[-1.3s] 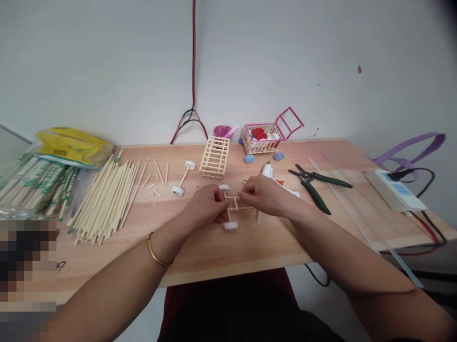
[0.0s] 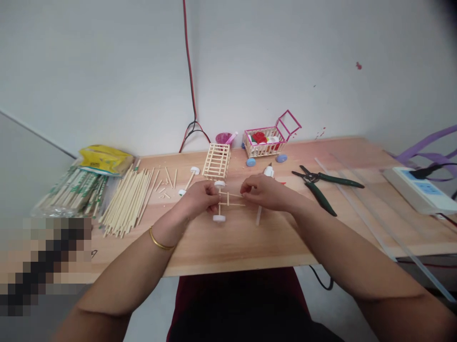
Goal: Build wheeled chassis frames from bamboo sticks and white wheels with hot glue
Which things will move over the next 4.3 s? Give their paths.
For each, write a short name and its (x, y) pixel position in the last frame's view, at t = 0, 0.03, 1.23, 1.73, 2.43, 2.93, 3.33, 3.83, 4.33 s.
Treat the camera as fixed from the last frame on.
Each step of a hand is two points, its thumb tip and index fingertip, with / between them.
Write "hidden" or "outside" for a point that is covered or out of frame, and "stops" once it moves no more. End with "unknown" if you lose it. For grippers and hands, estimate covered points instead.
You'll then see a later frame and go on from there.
left hand: (223, 198)/(215, 198) (222, 198)/(214, 197) (202, 166)/(196, 174) (195, 162)/(192, 170) (231, 194)/(225, 196) (227, 193)/(215, 204) (230, 197)/(218, 207) (192, 164)/(189, 177) (215, 180)/(214, 181)
right hand: (246, 195)/(244, 196) (246, 195)/(243, 196) (227, 208)/(226, 193) (236, 198)/(232, 200) (235, 184)/(233, 199) (233, 231)/(236, 227) (240, 234)/(236, 233) (247, 184)/(250, 184) (249, 189)/(245, 187)

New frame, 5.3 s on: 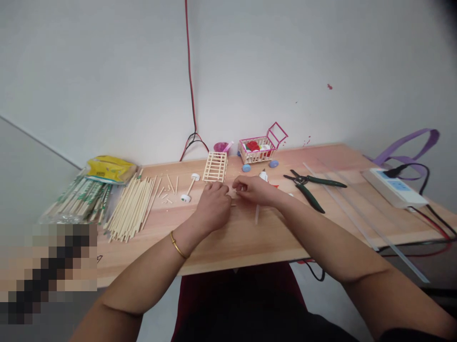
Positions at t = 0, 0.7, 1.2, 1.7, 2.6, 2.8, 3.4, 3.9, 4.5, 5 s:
bamboo chassis frame with two white wheels and side rails: (228, 202) (226, 200) (222, 205) (213, 210) (213, 210) (213, 210) (213, 210) (213, 210) (219, 206) (224, 203)
bamboo axle with two white wheels: (191, 187) (191, 187) (191, 187) (208, 190) (241, 197) (242, 200) (231, 203) (228, 203) (240, 197) (238, 199)
left hand: (228, 204)/(227, 204) (224, 203)/(223, 205) (223, 204)/(224, 207) (209, 187)/(205, 190) (235, 193)/(234, 196) (237, 195)/(240, 194) (218, 184)/(221, 185) (216, 192)/(215, 196) (231, 204)/(227, 205) (225, 203)/(223, 205)
right hand: (239, 191)/(234, 189) (242, 195)/(232, 192) (237, 195)/(231, 197) (240, 193)/(235, 193) (249, 168)/(250, 168) (249, 169)/(249, 169) (245, 190)/(236, 190) (231, 208)/(236, 209) (242, 202)/(248, 205) (244, 202)/(246, 206)

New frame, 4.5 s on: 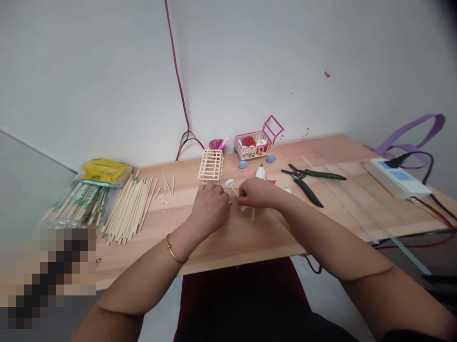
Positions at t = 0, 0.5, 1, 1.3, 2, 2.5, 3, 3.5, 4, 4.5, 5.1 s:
bamboo chassis frame with two white wheels and side rails: (217, 205) (221, 201) (218, 207) (215, 208) (209, 211) (207, 214) stops
bamboo axle with two white wheels: (236, 195) (234, 197) (233, 200) stops
left hand: (227, 203)/(223, 204) (221, 201)/(220, 204) (220, 203)/(221, 206) (219, 203)/(220, 206) (221, 203)/(220, 202) (217, 198)/(220, 199) (219, 198)/(221, 199) stops
right hand: (239, 200)/(245, 203) (240, 200)/(243, 203) (238, 192)/(234, 193) (237, 194)/(230, 194) (228, 194)/(224, 194) (226, 195)/(221, 195) (224, 197)/(225, 196) (227, 191)/(226, 191) (234, 191)/(232, 193) (234, 194)/(231, 196) (229, 201)/(228, 194)

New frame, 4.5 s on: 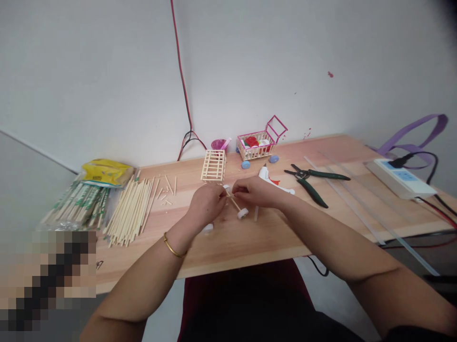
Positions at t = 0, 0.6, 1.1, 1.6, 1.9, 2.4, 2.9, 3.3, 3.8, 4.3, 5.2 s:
white hot glue gun: (267, 178) (267, 178) (267, 178) (264, 182) (265, 182) (263, 178) (259, 181) (256, 182) stops
left hand: (224, 197)/(225, 199) (224, 197)/(224, 199) (221, 197)/(222, 200) (220, 197)/(220, 201) (218, 191)/(220, 193) (218, 188)/(216, 190) (218, 195)/(219, 198) stops
right hand: (238, 194)/(235, 196) (233, 202)/(231, 195) (238, 200)/(233, 194) (260, 186)/(265, 179) (273, 195)/(276, 186) (272, 186)/(269, 179) (258, 192)/(267, 200) (255, 195)/(266, 201) stops

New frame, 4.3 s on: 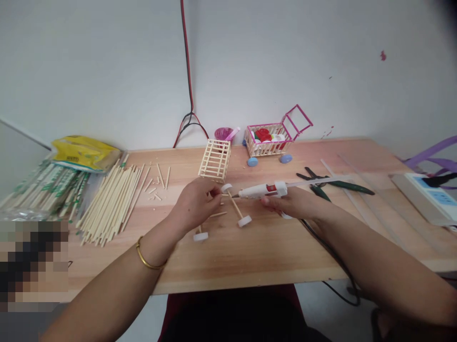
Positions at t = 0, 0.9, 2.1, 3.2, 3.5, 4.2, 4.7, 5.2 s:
white hot glue gun: (268, 191) (267, 191) (266, 191) (267, 189) (268, 189) (277, 179) (285, 189) (285, 189)
right hand: (259, 200)/(271, 209) (258, 201)/(271, 210) (258, 201)/(271, 209) (258, 200)/(267, 207) (258, 201)/(268, 207) (271, 191)/(277, 181) (250, 202)/(256, 209) (238, 207)/(245, 213)

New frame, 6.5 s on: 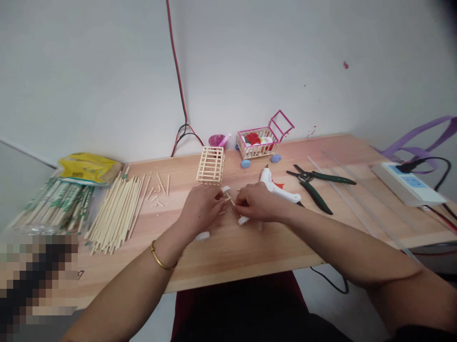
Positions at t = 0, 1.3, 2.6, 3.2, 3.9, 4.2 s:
left hand: (226, 200)/(221, 201) (222, 200)/(221, 203) (226, 200)/(223, 202) (227, 200)/(224, 202) (222, 196)/(224, 196) (220, 190)/(221, 192)
right hand: (235, 208)/(242, 211) (230, 205)/(234, 199) (243, 201)/(239, 203) (244, 197)/(242, 199) (237, 206)/(248, 213) (239, 200)/(245, 205)

